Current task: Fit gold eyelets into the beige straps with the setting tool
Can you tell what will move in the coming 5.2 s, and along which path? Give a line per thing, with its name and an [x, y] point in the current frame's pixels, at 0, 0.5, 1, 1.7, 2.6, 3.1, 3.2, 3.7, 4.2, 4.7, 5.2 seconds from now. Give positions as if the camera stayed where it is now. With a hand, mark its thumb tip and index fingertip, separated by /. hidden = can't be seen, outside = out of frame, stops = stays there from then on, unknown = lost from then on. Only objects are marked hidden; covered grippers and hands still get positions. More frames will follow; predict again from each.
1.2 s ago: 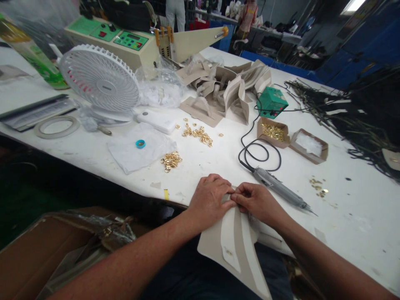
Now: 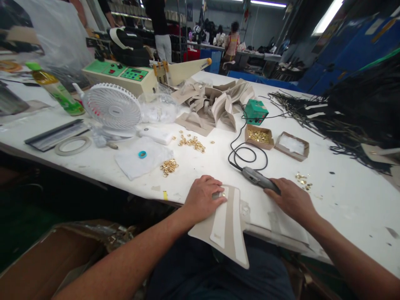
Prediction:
beige panel with strap: [224, 227] [225, 231] [225, 235] [226, 236] [232, 237] [226, 236] [226, 236] [229, 237] [226, 231] [223, 221] [218, 229]
grey corded electric setting tool: [265, 182] [256, 160] [251, 162] [248, 166] [253, 165] [255, 165] [256, 165] [258, 167] [240, 166] [251, 178] [257, 182]
left hand: [225, 199]/[225, 192] [226, 198]/[226, 193] [225, 197]/[225, 193] [225, 196]/[225, 193] [228, 197]/[227, 193] [228, 196]/[228, 191] [227, 196]/[228, 191] [228, 197]/[227, 192] [225, 198]/[226, 193] [224, 198]/[221, 194] [231, 207]/[228, 213]
right hand: [268, 188]/[269, 183] [246, 162]/[246, 169] [227, 169]/[231, 181] [222, 176]/[227, 181] [228, 177]/[234, 180] [228, 176]/[234, 178] [228, 176]/[233, 179] [231, 178]/[236, 180] [220, 177]/[227, 185] [255, 182]/[252, 172] [235, 230]/[229, 199]

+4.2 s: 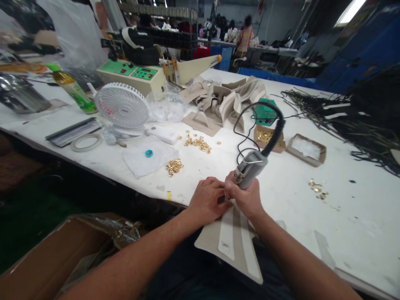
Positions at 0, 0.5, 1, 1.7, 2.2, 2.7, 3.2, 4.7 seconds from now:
beige panel with strap: [230, 238] [235, 237] [259, 281] [273, 278] [261, 276] [256, 292] [259, 295] [246, 242]
grey corded electric setting tool: [248, 172] [254, 181] [257, 184] stops
left hand: [230, 203]/[231, 198] [229, 203]/[225, 199] [236, 216]/[232, 221] [241, 231]/[241, 220] [241, 237]/[241, 224] [238, 236]/[240, 232] [240, 236]/[245, 230] [236, 233]/[240, 227]
right hand: [225, 182]/[232, 191] [263, 187]/[260, 177] [239, 242]/[234, 207] [244, 232]/[245, 234] [245, 234]/[245, 234] [244, 247]/[237, 238] [246, 242]/[241, 238] [245, 259]/[247, 258]

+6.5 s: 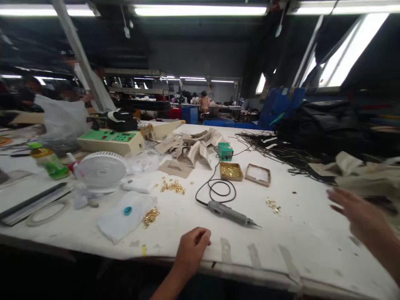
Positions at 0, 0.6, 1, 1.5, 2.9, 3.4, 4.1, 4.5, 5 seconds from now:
beige panel with strap: [176, 168] [170, 169] [170, 171] [142, 295] [145, 288] [160, 281] [168, 279] [169, 278] [171, 277]
small gold eyelet fitting: hidden hidden hidden hidden [152, 277] [170, 272] [177, 276] [177, 277] [180, 273]

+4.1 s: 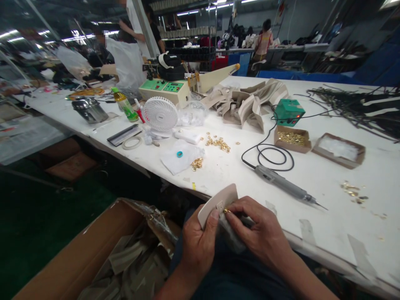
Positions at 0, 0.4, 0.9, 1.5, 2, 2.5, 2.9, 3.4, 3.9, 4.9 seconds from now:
beige panel with strap: [220, 210] [222, 210] [223, 210] [226, 217] [232, 216] [226, 241] [223, 230] [226, 225] [229, 224] [237, 202]
left hand: [216, 211]/[219, 206] [219, 218]/[224, 204] [223, 218]/[227, 204] [224, 239]/[228, 203] [237, 255]/[231, 205] [231, 206]/[220, 181] [239, 202]/[236, 195] [240, 194]/[240, 189] [239, 192]/[240, 179] [242, 191]/[240, 186]
right hand: [231, 214]/[228, 217] [230, 213]/[228, 219] [228, 210]/[228, 214] [227, 233]/[227, 213] [233, 233]/[228, 217] [244, 207]/[231, 204] [244, 204]/[243, 212] [247, 195]/[249, 199] [248, 195]/[246, 195] [373, 198]/[366, 199]

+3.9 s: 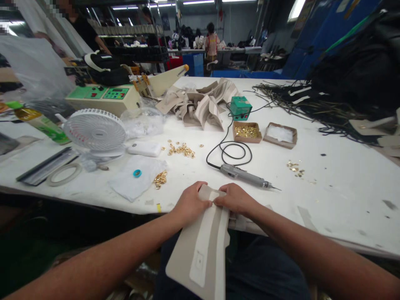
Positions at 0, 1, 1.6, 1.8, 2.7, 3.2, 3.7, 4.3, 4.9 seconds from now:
beige panel with strap: [203, 244] [210, 213] [215, 205] [214, 206] [205, 249] [205, 254] stops
left hand: [208, 203]/[208, 187] [212, 200]/[210, 194] [213, 200]/[209, 193] [213, 199]/[208, 193] [215, 208]/[213, 201] stops
right hand: [218, 203]/[217, 203] [309, 174]/[305, 175] [327, 171]/[321, 172] [319, 176]/[315, 176] [272, 184]/[272, 187] [214, 200]/[216, 204] [212, 201]/[215, 207] [213, 201]/[216, 204] [213, 200]/[216, 203]

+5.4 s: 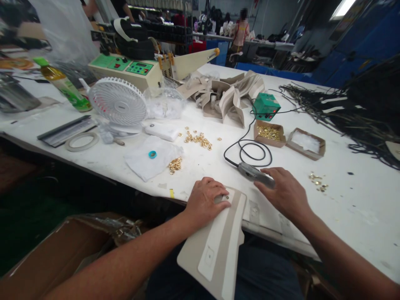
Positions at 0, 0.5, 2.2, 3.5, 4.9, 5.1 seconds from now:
beige panel with strap: [214, 244] [214, 246] [215, 252] [219, 244] [208, 234] [202, 238]
grey corded electric setting tool: [262, 178] [269, 169] [257, 173] [246, 163] [260, 186] [260, 186]
left hand: [229, 205]/[229, 197] [230, 204]/[230, 196] [228, 201]/[228, 198] [229, 206]/[229, 199] [174, 296]/[179, 248] [179, 245]/[162, 211]
right hand: [256, 182]/[259, 175] [266, 171]/[258, 173] [223, 184]/[232, 186] [240, 170]/[246, 169] [222, 206]/[218, 194] [215, 203]/[213, 196]

